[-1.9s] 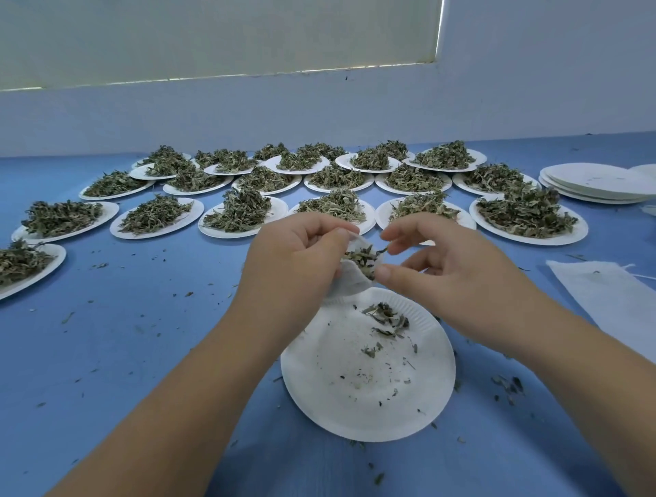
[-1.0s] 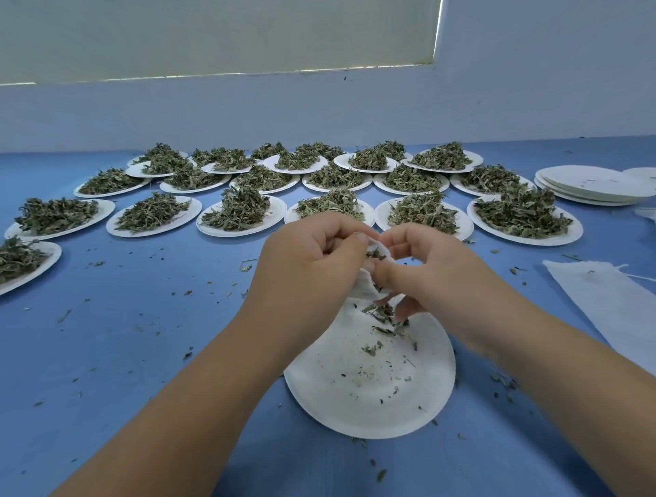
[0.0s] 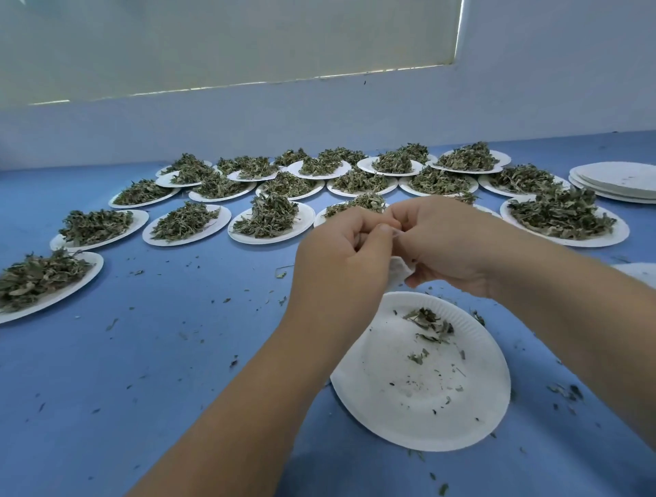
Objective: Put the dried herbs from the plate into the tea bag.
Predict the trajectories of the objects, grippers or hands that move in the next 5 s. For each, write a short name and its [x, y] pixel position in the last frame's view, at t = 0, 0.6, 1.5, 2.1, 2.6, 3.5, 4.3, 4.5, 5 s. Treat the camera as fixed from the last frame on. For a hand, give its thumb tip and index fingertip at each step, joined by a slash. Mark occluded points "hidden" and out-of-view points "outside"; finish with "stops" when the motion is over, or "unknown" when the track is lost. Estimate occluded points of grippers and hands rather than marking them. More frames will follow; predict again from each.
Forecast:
white drawstring tea bag: [398, 268] [397, 249] [378, 254] [385, 261] [387, 261] [391, 265] [396, 267] [396, 268] [402, 274]
small bunch of dried herb bits: [429, 324] [429, 324] [429, 324] [435, 333] [444, 334] [448, 346] [450, 348] [446, 347] [453, 273]
left hand: [385, 229]/[407, 235] [380, 220]/[405, 224] [357, 212]/[381, 214] [365, 216]/[389, 219] [367, 218]/[392, 224] [373, 221]/[397, 226] [377, 225]/[401, 231] [377, 226]/[402, 233] [385, 234]/[408, 242]
right hand: [379, 252]/[373, 255] [387, 262]/[351, 241] [428, 301]/[400, 279] [437, 320]/[403, 332] [420, 343]/[419, 344] [446, 343]/[406, 346] [445, 346]/[428, 356] [440, 341]/[410, 354] [449, 274]/[442, 265]

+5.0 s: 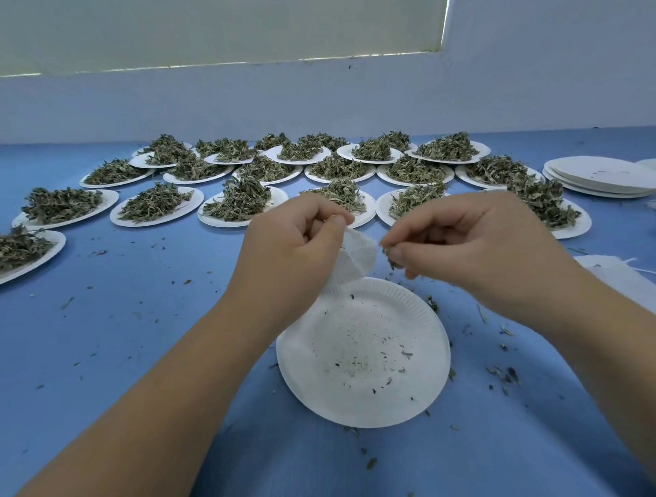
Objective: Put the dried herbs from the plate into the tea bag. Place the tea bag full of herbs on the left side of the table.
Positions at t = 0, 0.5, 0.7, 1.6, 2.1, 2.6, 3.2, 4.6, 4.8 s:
white drawstring tea bag: [352, 257] [358, 271] [365, 261] [317, 236] [362, 221] [264, 211] outside outside outside
left hand: [336, 217]/[358, 224] [353, 225]/[372, 233] [355, 222]/[377, 227] [405, 257]/[416, 263] [336, 231]/[347, 170] [290, 266]/[265, 183] outside outside outside
right hand: [391, 256]/[381, 247] [361, 258]/[349, 259] [365, 268]/[360, 249] [389, 279]/[375, 279] [389, 218]/[372, 218] [303, 186]/[266, 202] outside outside outside

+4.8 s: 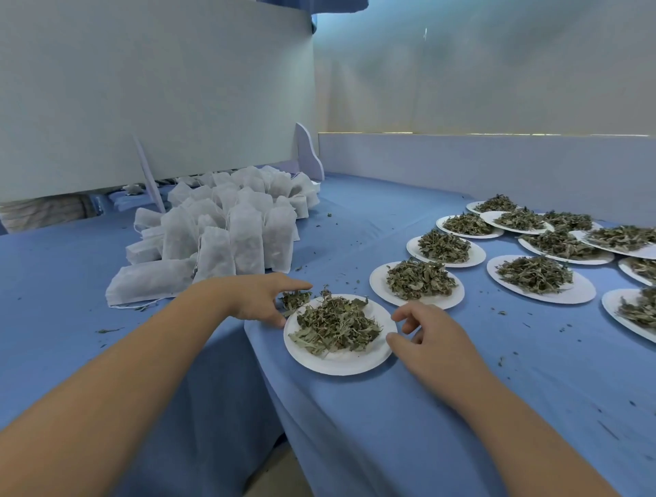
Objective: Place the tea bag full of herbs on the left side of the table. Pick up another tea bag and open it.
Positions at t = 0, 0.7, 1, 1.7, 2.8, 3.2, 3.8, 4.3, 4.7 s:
white paper plate heaped with dried herbs: [340, 333] [346, 333] [346, 333] [347, 331] [343, 333] [341, 335] [346, 337] [352, 340] [353, 340]
small clump of dried herb leaves: [295, 298] [301, 298] [299, 296] [313, 268] hidden hidden hidden hidden hidden
left hand: [288, 321]/[314, 282] [307, 306]/[323, 297] [305, 299]/[311, 301] [325, 276]/[333, 278] [343, 272]/[326, 286] [338, 291]/[337, 296] [348, 291]/[354, 295] [316, 275]/[326, 277] [307, 298]/[323, 301]
right hand: [388, 332]/[390, 321] [395, 330]/[395, 311] [388, 334]/[392, 312] [386, 335]/[388, 316] [382, 338]/[382, 312] [381, 337]/[382, 312] [388, 341]/[388, 312] [391, 343]/[396, 306] [390, 343]/[392, 312]

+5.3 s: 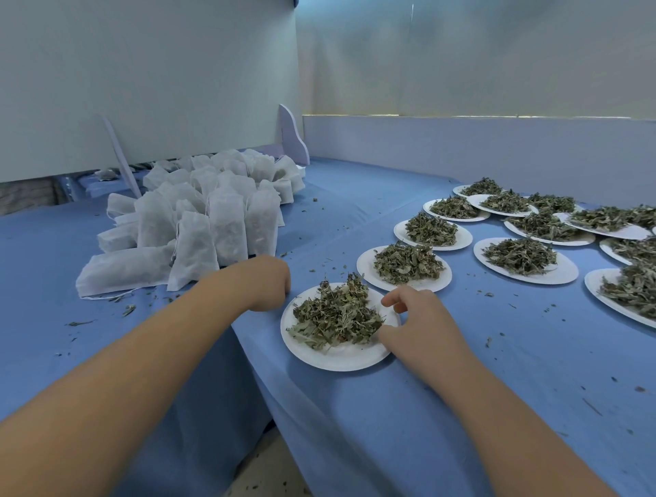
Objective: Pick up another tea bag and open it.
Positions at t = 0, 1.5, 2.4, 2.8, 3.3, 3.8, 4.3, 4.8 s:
white paper plate heaped with dried herbs: [339, 325] [341, 325] [341, 325] [346, 317] [466, 324] outside outside outside
left hand: [270, 288]/[277, 299] [270, 289]/[275, 296] [276, 288]/[279, 299] [292, 302]/[298, 302] [389, 307]/[402, 308] outside outside outside
right hand: [380, 327]/[378, 300] [380, 329]/[379, 303] [396, 314]/[403, 321] [414, 320]/[425, 317] [548, 328]/[524, 329] outside unknown

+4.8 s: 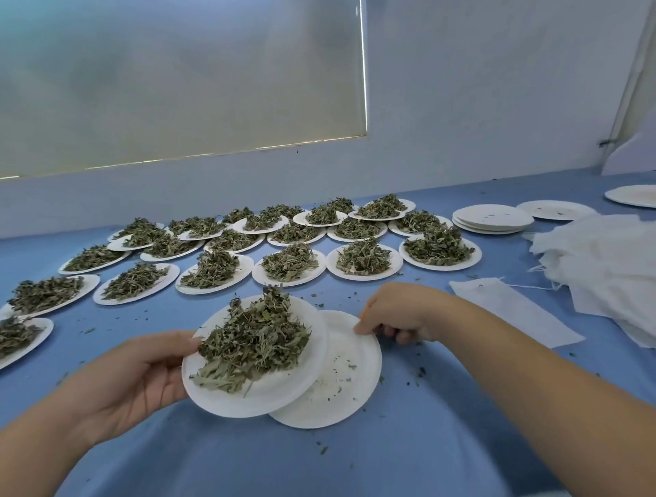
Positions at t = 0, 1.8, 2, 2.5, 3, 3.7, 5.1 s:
white paper plate with herb crumbs: [328, 371] [483, 210] [470, 216] stops
white paper plate heaped with dried herbs: [255, 354] [352, 328] [352, 334] [352, 348] [346, 355] stops
white drawstring tea bag: [518, 310] [518, 310] [518, 310] [512, 328] [462, 251] [261, 251] [273, 281]
left hand: [197, 351]/[224, 345] [315, 322]/[326, 316] [306, 327]/[324, 315] [303, 336]/[331, 329] [309, 315]/[316, 318] [281, 260]/[255, 228] [273, 268]/[274, 270]
right hand: [356, 331]/[368, 334] [508, 222]/[511, 218] [481, 230]/[480, 230] [455, 295]/[460, 287] [430, 202]/[437, 218] [283, 250]/[276, 255] [297, 277]/[286, 270]

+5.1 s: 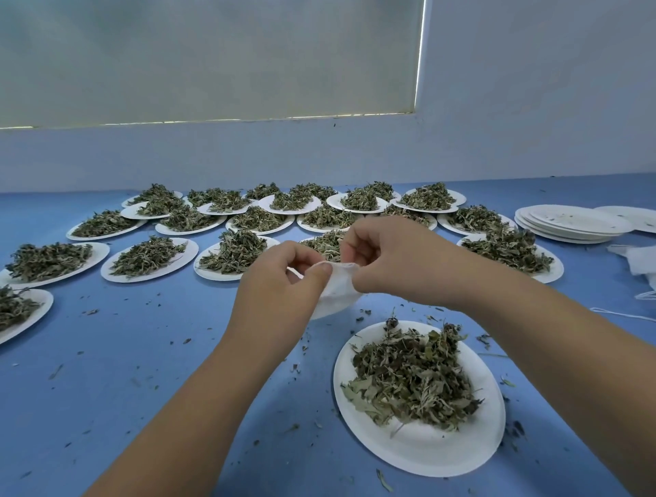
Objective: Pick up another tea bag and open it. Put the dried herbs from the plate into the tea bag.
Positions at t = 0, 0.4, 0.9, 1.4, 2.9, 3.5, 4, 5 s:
white drawstring tea bag: [334, 288] [339, 305] [352, 298] [336, 283] [355, 323] [345, 326] [336, 346] [345, 340]
handful of dried herbs: hidden hidden hidden [449, 388] [415, 325] [380, 322] [371, 323] [366, 324]
left hand: [324, 265]/[326, 268] [342, 284]/[348, 262] [346, 283]/[351, 287] [322, 270]/[329, 264] [355, 298]/[353, 316] [353, 300]/[359, 314] [355, 297]/[360, 316] [356, 296]/[363, 317]
right hand: [354, 280]/[343, 270] [355, 291]/[337, 279] [388, 285]/[386, 282] [418, 433]/[379, 372] [385, 319]/[381, 331] [351, 326]/[354, 314] [355, 335]/[351, 308] [367, 321]/[361, 308]

